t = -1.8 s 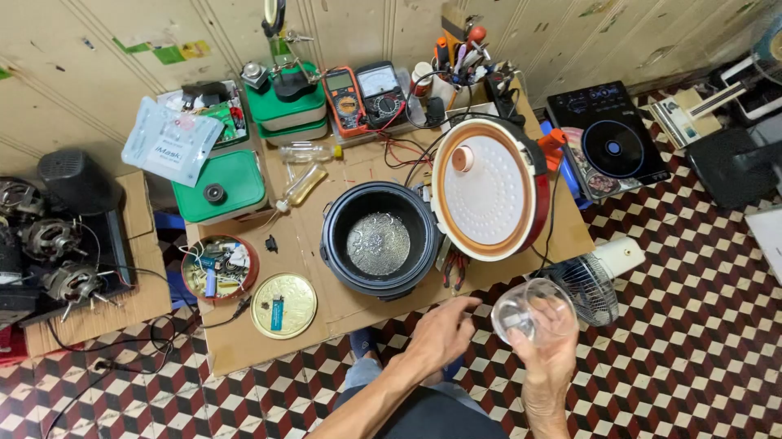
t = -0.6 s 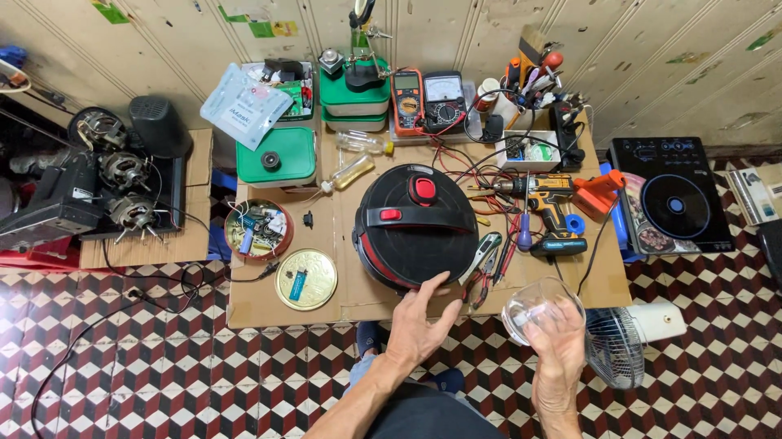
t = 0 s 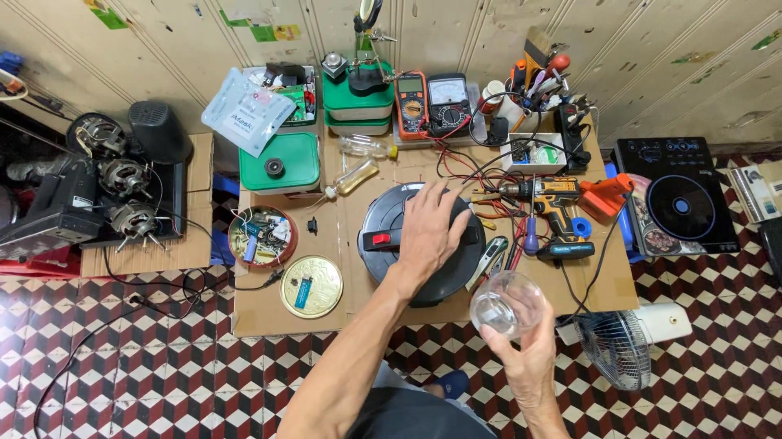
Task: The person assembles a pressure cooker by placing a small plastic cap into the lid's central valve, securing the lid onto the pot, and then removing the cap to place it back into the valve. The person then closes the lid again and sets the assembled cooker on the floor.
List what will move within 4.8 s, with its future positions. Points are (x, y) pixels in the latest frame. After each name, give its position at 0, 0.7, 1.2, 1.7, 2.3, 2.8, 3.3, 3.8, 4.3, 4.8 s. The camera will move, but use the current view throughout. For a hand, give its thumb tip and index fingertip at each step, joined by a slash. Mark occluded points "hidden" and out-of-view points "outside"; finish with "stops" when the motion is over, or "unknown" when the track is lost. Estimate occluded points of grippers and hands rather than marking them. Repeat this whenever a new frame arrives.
clear drinking glass: (507, 306) (540, 334) outside outside outside outside outside hidden hidden hidden
black and red cooker lid: (422, 241) (356, 136) stops
left hand: (466, 214)/(456, 187) (498, 289)/(512, 265) outside outside outside outside outside outside outside outside/(511, 428)
right hand: (484, 329)/(526, 285) (507, 345)/(566, 324) outside outside outside outside outside outside outside outside/(601, 415)

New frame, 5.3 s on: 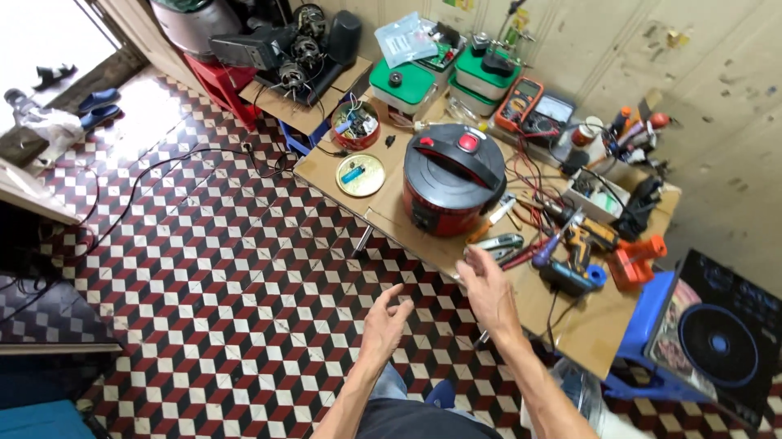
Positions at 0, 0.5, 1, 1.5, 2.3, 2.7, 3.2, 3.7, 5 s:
black and red cooker lid: (455, 167) (455, 167) (455, 167) (464, 175) (559, 178) (567, 190) (586, 248) (590, 254) (593, 256)
red steam valve cap: (468, 143) (468, 143) (468, 143) (468, 143) (555, 146) (569, 147) (569, 147) (569, 147) (578, 160)
left hand: (409, 302)/(397, 283) (385, 214)/(379, 207) (403, 167)/(406, 162) (405, 146)/(411, 146) (421, 162)/(417, 158) (422, 166)/(418, 160) (457, 153)/(457, 142) (566, 170)/(569, 145) (567, 156)/(568, 162)
right hand: (463, 263)/(471, 243) (415, 254)/(412, 233) (426, 177)/(429, 172) (432, 142)/(453, 158) (603, 126)/(570, 128) (649, 147)/(613, 148) (638, 211)/(613, 206) (653, 228)/(626, 221) (633, 230)/(608, 225)

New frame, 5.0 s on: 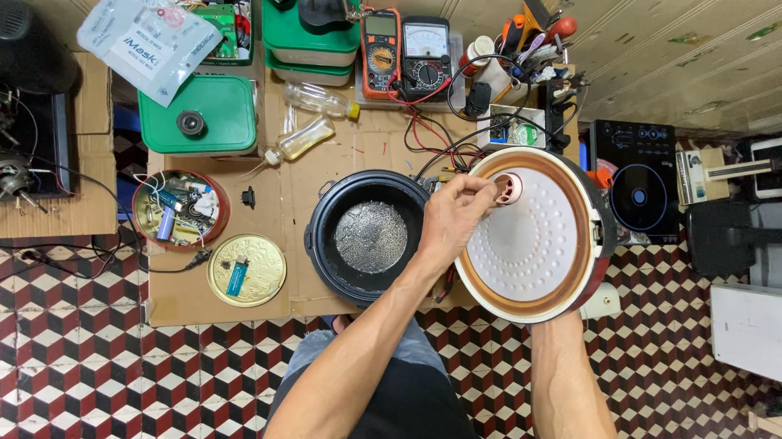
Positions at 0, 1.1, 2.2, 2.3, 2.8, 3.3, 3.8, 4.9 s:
black and red cooker lid: (534, 234) (537, 232) (536, 233) (535, 233) (528, 235) (520, 232) stops
left hand: (493, 190)/(492, 189) (486, 188)/(488, 188) (517, 199)/(502, 171) (518, 196)/(500, 171) (518, 190)/(495, 180) (508, 188)/(492, 180) (510, 185)/(492, 180) (506, 201)/(492, 172)
right hand: (575, 214)/(541, 204) (579, 227)/(542, 216) (561, 214)/(526, 205) (560, 214)/(527, 204) (557, 211)/(525, 202) (560, 213)/(527, 203) (559, 215)/(527, 205) (549, 214)/(519, 205)

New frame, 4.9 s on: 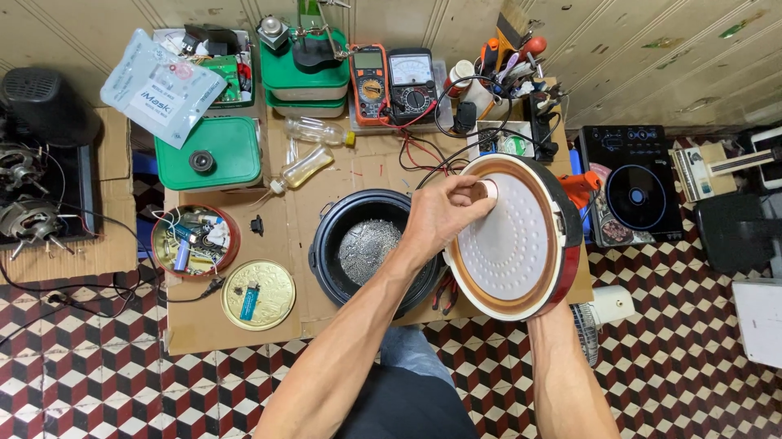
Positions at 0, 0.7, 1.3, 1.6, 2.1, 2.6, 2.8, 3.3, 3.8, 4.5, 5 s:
black and red cooker lid: (513, 237) (510, 237) (512, 237) (512, 235) (503, 237) (502, 243) (496, 245) stops
red steam valve cap: (486, 190) (483, 191) (485, 190) (484, 191) (473, 191) (471, 193) (466, 194) stops
left hand: (491, 205)/(477, 180) (484, 205)/(475, 182) (489, 200)/(474, 184) (478, 186)/(480, 184) (478, 193)/(469, 192) (479, 210)/(471, 188) (474, 209)/(461, 191) (471, 201)/(465, 199) (469, 208)/(462, 189) (467, 205)/(457, 194) (470, 211)/(459, 196)
right hand: (541, 215)/(511, 210) (536, 212)/(508, 207) (529, 212)/(501, 208) (528, 213)/(500, 209) (539, 185)/(498, 180) (542, 188)/(504, 183) (533, 193)/(498, 191) (526, 197)/(499, 190) (516, 192)/(489, 190) (513, 195)/(491, 193) (508, 204)/(494, 194)

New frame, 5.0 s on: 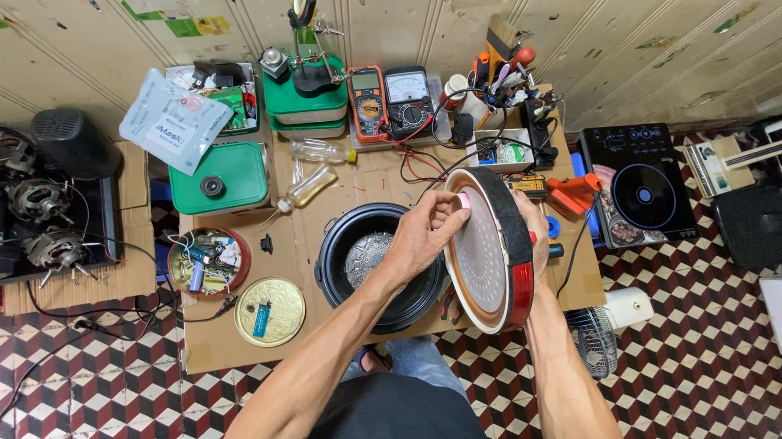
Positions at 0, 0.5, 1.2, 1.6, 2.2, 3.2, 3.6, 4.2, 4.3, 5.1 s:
black and red cooker lid: (489, 250) (475, 256) (490, 250) (486, 249) (385, 270) (378, 273) (375, 267) stops
red steam valve cap: (463, 201) (452, 214) (466, 208) (463, 207) (379, 233) (379, 233) (379, 233) (367, 231) stops
left hand: (465, 216)/(455, 202) (453, 192)/(453, 203) (460, 231)/(452, 199) (456, 222)/(450, 194) (327, 278)/(313, 255) (311, 278)/(306, 263) (307, 276)/(304, 261) (298, 275)/(297, 259) stops
right hand: (501, 207)/(488, 198) (505, 203)/(477, 196) (511, 205)/(497, 206) (502, 202)/(483, 200) (448, 230)/(441, 217) (402, 253)/(403, 244) (390, 248)/(395, 229) (366, 255)/(353, 218) stops

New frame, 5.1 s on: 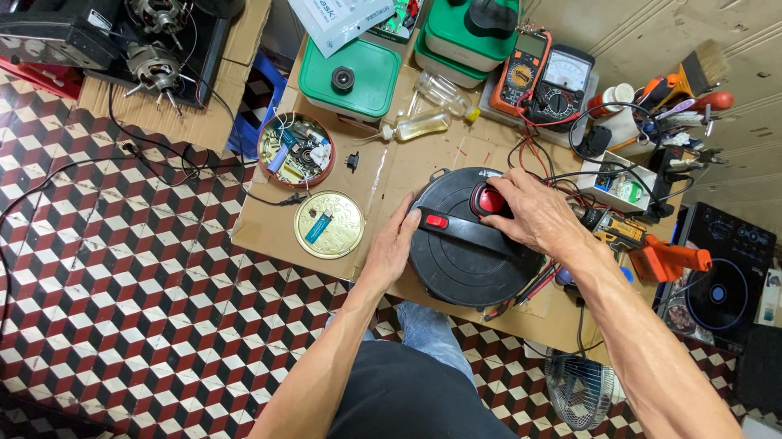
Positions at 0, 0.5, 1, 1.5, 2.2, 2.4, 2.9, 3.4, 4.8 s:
red steam valve cap: (490, 199) (489, 199) (488, 199) (490, 200) (489, 202) (490, 201) (500, 205) (546, 217) (533, 226)
left hand: (415, 212)/(409, 194) (414, 212)/(409, 194) (413, 212)/(409, 193) (414, 213)/(409, 196) (415, 212)/(411, 194) (414, 213)/(411, 194) (414, 212)/(409, 195) (418, 215)/(411, 197) (527, 225)/(525, 207)
right hand: (487, 223)/(491, 181) (487, 222)/(491, 181) (485, 224)/(490, 181) (488, 224)/(490, 183) (487, 224)/(491, 182) (485, 225)/(492, 181) (500, 226)/(507, 186) (567, 226)/(554, 203) (574, 228)/(540, 216)

